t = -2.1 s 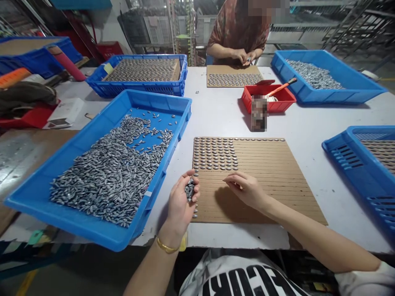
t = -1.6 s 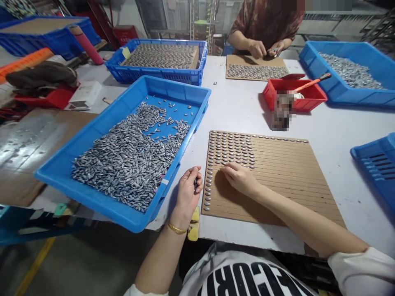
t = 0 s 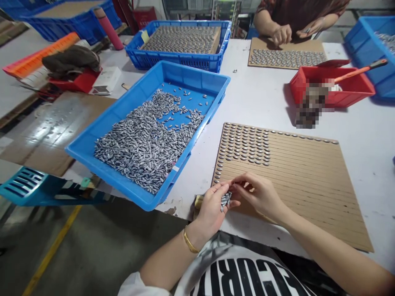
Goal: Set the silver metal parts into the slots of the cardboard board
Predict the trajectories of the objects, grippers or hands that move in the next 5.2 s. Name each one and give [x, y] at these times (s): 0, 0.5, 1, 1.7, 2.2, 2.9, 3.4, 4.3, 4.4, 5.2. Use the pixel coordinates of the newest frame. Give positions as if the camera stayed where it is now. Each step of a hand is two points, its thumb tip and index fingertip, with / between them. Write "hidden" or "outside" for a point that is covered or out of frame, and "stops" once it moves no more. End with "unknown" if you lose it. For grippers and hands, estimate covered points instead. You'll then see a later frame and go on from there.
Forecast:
handful of silver metal parts: [226, 200] [231, 203] [231, 205] [230, 198] [235, 199] [242, 203] [242, 204] [214, 187] [216, 188] [232, 195]
small silver metal part: [231, 185] [234, 161] hidden hidden hidden hidden hidden hidden hidden hidden
small silver metal part: hidden hidden hidden hidden [250, 183] [249, 189] [253, 182] [259, 171] [254, 167] hidden
left hand: [229, 185]/[234, 183] [238, 201]/[239, 189] [235, 195]/[238, 189] [231, 185]/[236, 181] [235, 185]/[239, 180] [248, 188]/[249, 194] [252, 189]/[251, 190] [215, 174]/[218, 171] [218, 177]/[222, 174] [239, 186]/[239, 183]
right hand: [236, 186]/[233, 185] [241, 166]/[234, 164] [241, 166]/[234, 164] [245, 186]/[239, 183] [255, 184]/[253, 178] [255, 189]/[250, 192] [256, 192]/[244, 186] [266, 174]/[257, 173] [260, 170]/[252, 170] [245, 165]/[241, 164]

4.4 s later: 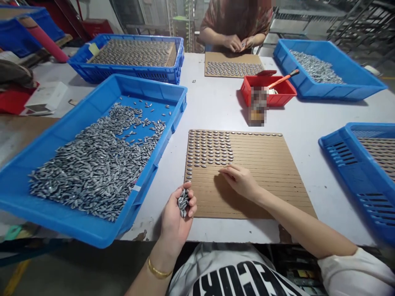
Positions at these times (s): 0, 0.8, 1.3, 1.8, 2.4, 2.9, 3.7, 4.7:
handful of silver metal parts: [183, 202] [201, 205] [181, 204] [199, 200] [208, 209] [213, 208] [212, 203] [213, 202]
left hand: [184, 191]/[188, 186] [206, 194]/[207, 191] [185, 190]/[184, 188] [206, 190]/[202, 187] [216, 195]/[216, 200] [214, 198]/[214, 196] [212, 190]/[215, 189] [219, 192]/[220, 190]
right hand: [225, 173]/[219, 174] [213, 171]/[210, 170] [254, 127]/[252, 118] [257, 114]/[257, 107] [222, 200]/[216, 199] [225, 170]/[220, 171] [222, 175]/[216, 172] [225, 189]/[220, 190]

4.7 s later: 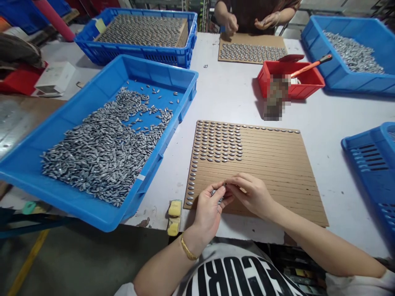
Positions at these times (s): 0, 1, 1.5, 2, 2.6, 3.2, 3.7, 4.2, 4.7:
right hand: [232, 185]/[225, 185] [235, 165]/[231, 165] [236, 166]/[230, 163] [244, 156]/[237, 155] [238, 159]/[230, 157] [237, 160]/[228, 156] [237, 160]/[228, 156] [234, 161]/[226, 159] [232, 160]/[224, 158]

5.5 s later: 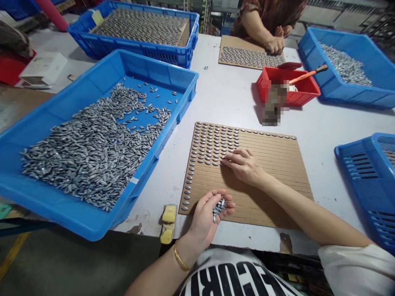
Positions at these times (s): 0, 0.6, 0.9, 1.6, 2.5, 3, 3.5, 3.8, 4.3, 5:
right hand: [231, 164]/[222, 163] [232, 160]/[223, 159] [235, 160]/[225, 158] [236, 164]/[228, 163] [242, 166]/[235, 164] [242, 166]/[235, 165] [242, 164]/[235, 161] [243, 164]/[236, 161] [245, 159]/[237, 157] [240, 168]/[233, 165]

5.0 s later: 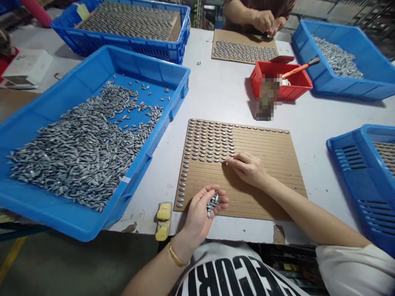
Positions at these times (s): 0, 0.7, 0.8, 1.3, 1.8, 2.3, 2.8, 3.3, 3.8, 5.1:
handful of silver metal parts: [213, 203] [213, 203] [213, 203] [212, 204] [212, 205] [210, 199] [218, 203] [220, 205] [217, 203] [222, 207]
left hand: [213, 191]/[217, 189] [214, 191]/[217, 189] [214, 192]/[217, 190] [214, 193]/[217, 190] [213, 192]/[217, 189] [208, 183]/[215, 181] [226, 192]/[226, 187] [228, 190]/[229, 191] [220, 190]/[225, 190] [227, 195]/[227, 193]
right hand: [233, 164]/[227, 162] [231, 166]/[224, 164] [230, 166]/[224, 164] [219, 162]/[220, 164] [218, 161]/[221, 164] [222, 194]/[214, 189] [233, 194]/[228, 195] [240, 196]/[230, 194] [235, 165]/[230, 165] [236, 165]/[231, 167]

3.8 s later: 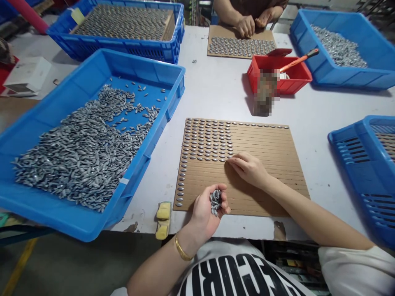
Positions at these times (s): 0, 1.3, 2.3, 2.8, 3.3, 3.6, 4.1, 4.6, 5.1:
handful of silver metal parts: [215, 201] [220, 205] [198, 211] [194, 211] [196, 213] [197, 212] [200, 215] [200, 211] [201, 212]
small silver metal part: hidden hidden [208, 196] [206, 164] hidden hidden hidden hidden hidden
left hand: [218, 189]/[223, 189] [225, 194]/[225, 191] [208, 197]/[208, 196] [197, 196]/[200, 192] [200, 200]/[204, 199] [202, 202]/[206, 201] [204, 201]/[208, 198] [206, 197]/[207, 196] [208, 199]/[210, 196]
right hand: [233, 163]/[228, 164] [235, 163]/[230, 165] [217, 199]/[209, 201] [212, 165]/[207, 166] [195, 166]/[191, 165] [196, 167]/[193, 166] [196, 167]/[190, 166] [256, 119]/[256, 109] [258, 103]/[261, 95]

